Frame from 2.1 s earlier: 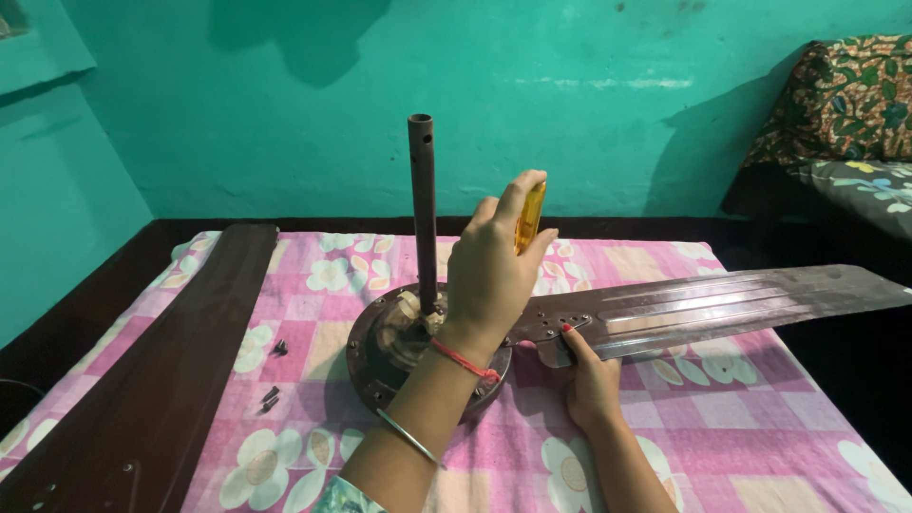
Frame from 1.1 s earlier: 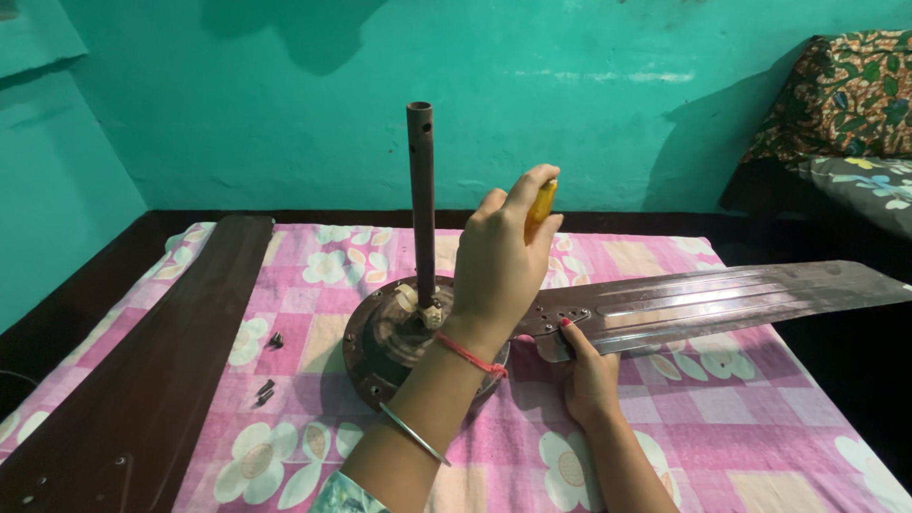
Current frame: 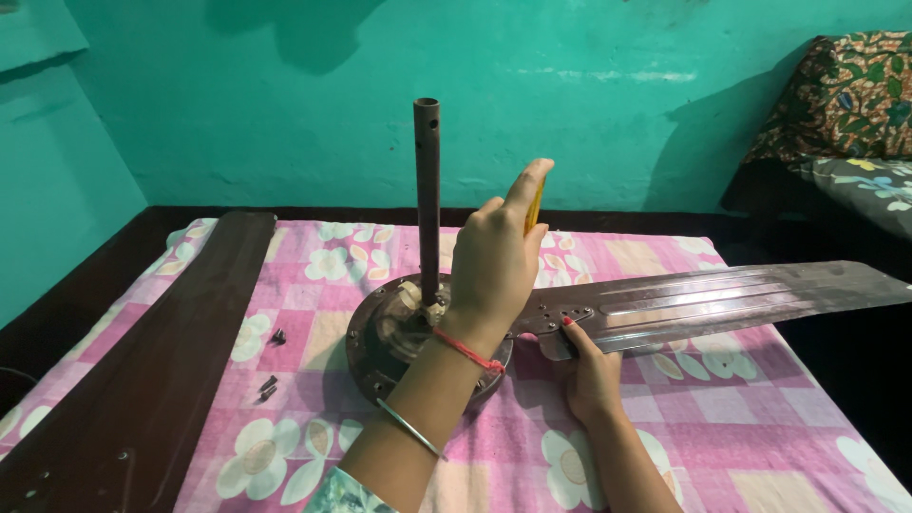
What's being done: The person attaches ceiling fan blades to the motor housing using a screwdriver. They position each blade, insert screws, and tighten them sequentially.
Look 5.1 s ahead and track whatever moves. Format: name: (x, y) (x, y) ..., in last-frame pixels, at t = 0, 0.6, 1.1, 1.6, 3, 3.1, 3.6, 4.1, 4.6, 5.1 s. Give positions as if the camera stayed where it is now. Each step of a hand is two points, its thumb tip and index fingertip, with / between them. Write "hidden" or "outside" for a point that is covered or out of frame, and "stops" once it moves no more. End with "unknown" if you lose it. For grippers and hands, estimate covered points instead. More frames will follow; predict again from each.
yellow-handled screwdriver: (533, 217) (539, 223) (582, 278) (555, 420) (453, 461) stops
fan motor housing with downrod: (418, 332) (418, 332) (418, 332) (418, 332) (402, 354) (399, 355) (419, 351) (421, 348) (408, 349) (422, 346)
brown fan blade: (720, 301) (728, 300) (731, 302) (721, 299) (654, 263) (653, 263) (652, 267) (645, 264) (593, 238) (563, 223)
left hand: (545, 227)/(543, 154) (546, 231)/(545, 159) (575, 286)/(554, 230) (532, 435)/(530, 411) (507, 387)/(498, 349) (505, 376)/(498, 358) (436, 336)/(402, 276) (436, 337)/(416, 294) (431, 336)/(402, 304) (428, 336)/(379, 283)
right hand: (567, 323)/(573, 312) (569, 322)/(571, 312) (576, 327)/(573, 316) (567, 347)/(566, 319) (557, 321)/(552, 323) (550, 319)/(553, 317) (462, 347)/(481, 304) (464, 346)/(479, 306) (462, 341)/(468, 300) (496, 338)/(496, 319)

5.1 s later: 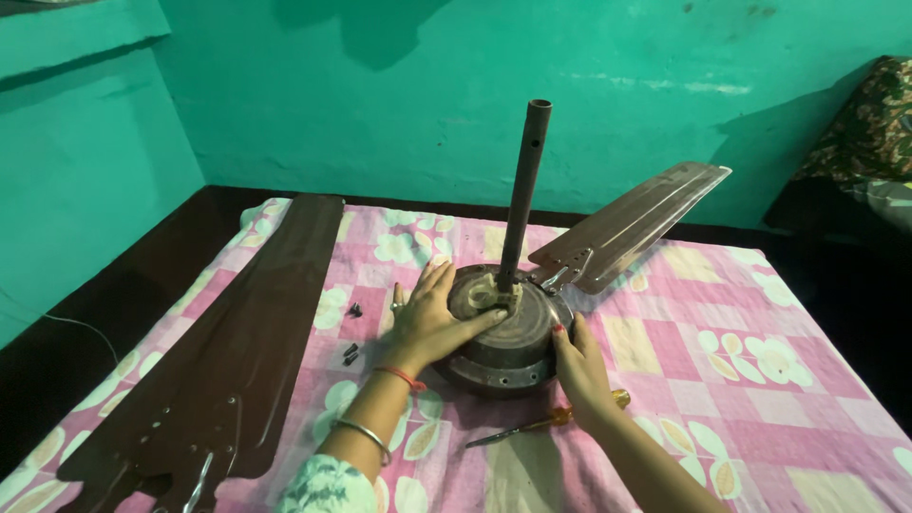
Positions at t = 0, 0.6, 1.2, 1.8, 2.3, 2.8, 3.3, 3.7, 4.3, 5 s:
brown fan blade: (634, 222) (584, 204) (571, 199) (491, 194) (473, 186) (422, 182) (401, 191) (392, 189) (405, 191) (405, 191)
brown fan blade: (264, 331) (264, 331) (264, 331) (264, 331) (264, 331) (264, 331) (264, 331) (264, 331) (264, 331) (268, 311)
left hand: (500, 318)/(451, 267) (494, 315)/(444, 279) (452, 297)/(440, 270) (418, 314)/(419, 301) (420, 296)/(431, 287) (422, 314)/(422, 297) (427, 327)/(419, 307) (420, 318)/(416, 297) (372, 294)/(371, 285) (235, 330)/(207, 330)
right hand: (558, 327)/(555, 311) (559, 311)/(551, 297) (567, 330)/(551, 320) (560, 315)/(540, 320) (567, 325)/(549, 318) (566, 308)/(541, 307) (566, 310)/(548, 307) (567, 309)/(594, 273) (369, 354)/(368, 291) (279, 385)/(278, 356)

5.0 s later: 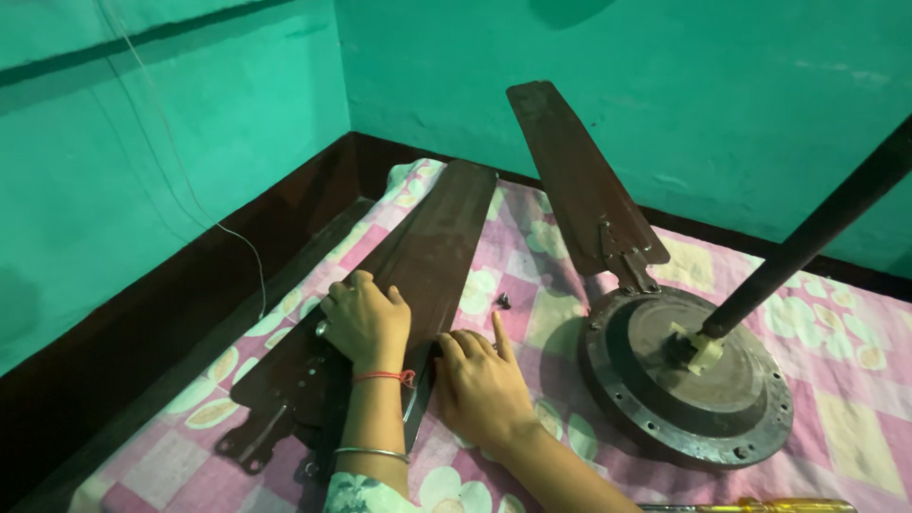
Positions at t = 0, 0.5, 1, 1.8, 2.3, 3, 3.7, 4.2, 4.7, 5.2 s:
brown fan blade: (428, 278) (436, 273) (435, 217) outside outside outside outside outside outside outside
left hand: (394, 290)/(368, 283) (394, 281)/(376, 297) (388, 232)/(377, 255) (836, 264)/(745, 271) (891, 464)/(842, 372) (895, 510)/outside (906, 507)/outside (840, 437)/(894, 387) (844, 443)/(855, 405) (842, 448)/(858, 407)
right hand: (439, 366)/(441, 335) (454, 373)/(450, 341) (466, 381)/(473, 325) (897, 399)/(861, 357) outside outside outside outside outside outside

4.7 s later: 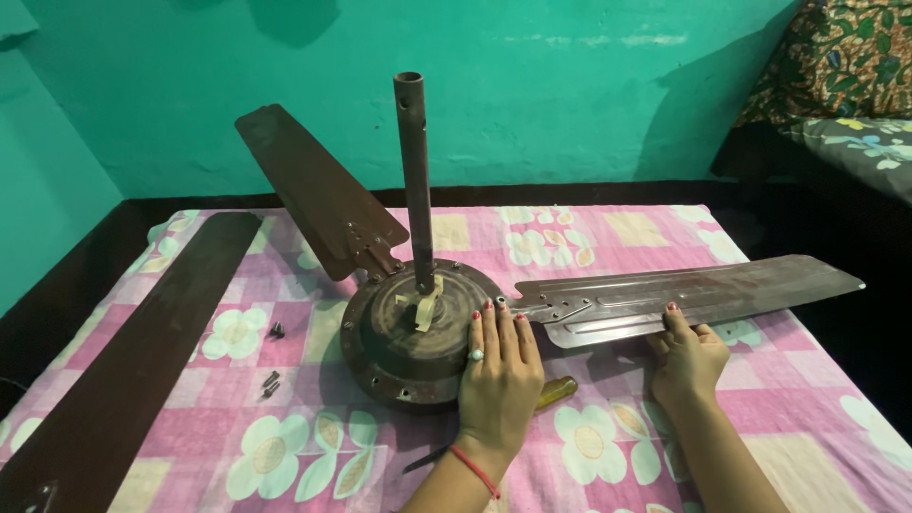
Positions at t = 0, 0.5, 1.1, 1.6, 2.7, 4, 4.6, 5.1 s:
small dark screw: (276, 332) (276, 332) (276, 332) (276, 332) hidden hidden (562, 279) (507, 295)
left hand: (517, 345)/(514, 314) (518, 349)/(518, 314) (518, 350)/(518, 314) (525, 361)/(521, 317) (233, 313)/(238, 322) (298, 303)/(296, 328) (502, 430)/(480, 434) (490, 434)/(481, 438)
right hand: (673, 309)/(676, 316) (663, 308)/(667, 314) (658, 308)/(665, 313) (607, 313)/(680, 274) (272, 361)/(245, 336) (320, 354)/(311, 337) (558, 282)/(561, 268) (516, 299)/(513, 283)

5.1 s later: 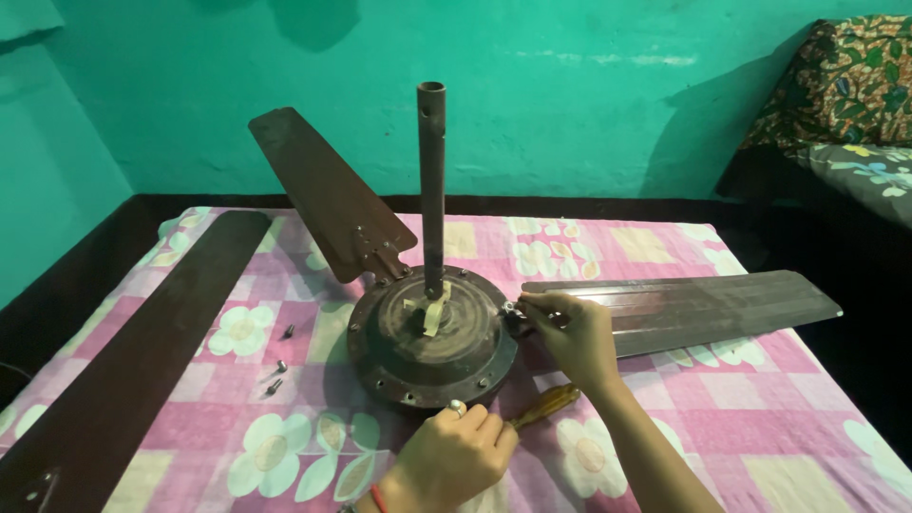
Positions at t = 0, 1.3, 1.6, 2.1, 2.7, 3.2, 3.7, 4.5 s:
yellow-handled screwdriver: (536, 410) (536, 410) (536, 410) (536, 410) (536, 410) (539, 408) (530, 404) (505, 195)
small dark screw: (516, 305) (501, 302) stops
left hand: (497, 443)/(488, 447) (496, 441)/(489, 441) (495, 443)/(488, 445) (498, 441)/(489, 444) (497, 439)/(490, 443) (504, 436)/(499, 435) (489, 437)/(493, 425) (521, 219)/(508, 186)
right hand: (526, 309)/(524, 294) (507, 302)/(499, 302) stops

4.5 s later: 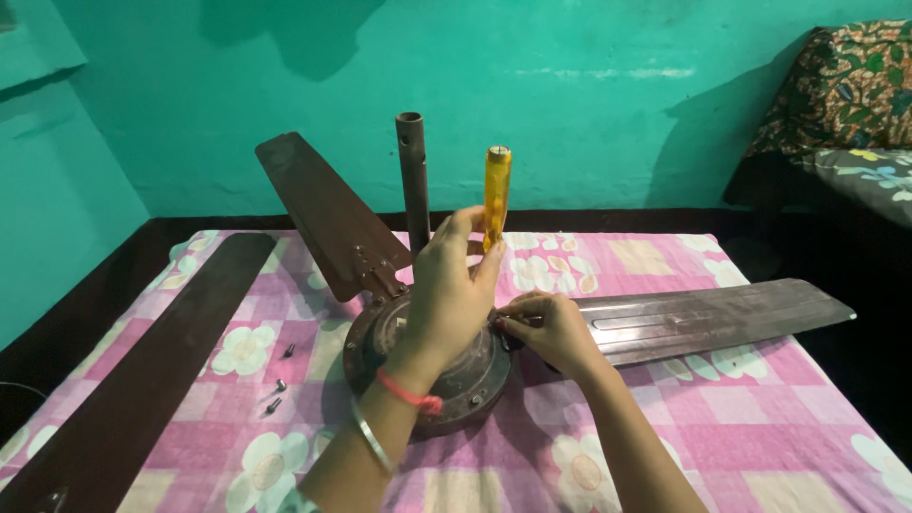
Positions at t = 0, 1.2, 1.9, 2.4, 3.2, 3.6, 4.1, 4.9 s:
yellow-handled screwdriver: (496, 214) (500, 217) (501, 217) (504, 218) (511, 216) (511, 209) (514, 211) (502, 202)
left hand: (506, 240)/(492, 208) (514, 243)/(488, 203) (514, 245)/(488, 203) (517, 243)/(491, 203) (520, 235)/(515, 147) (527, 224)/(516, 148) (536, 222)/(527, 141) (537, 194)/(510, 146)

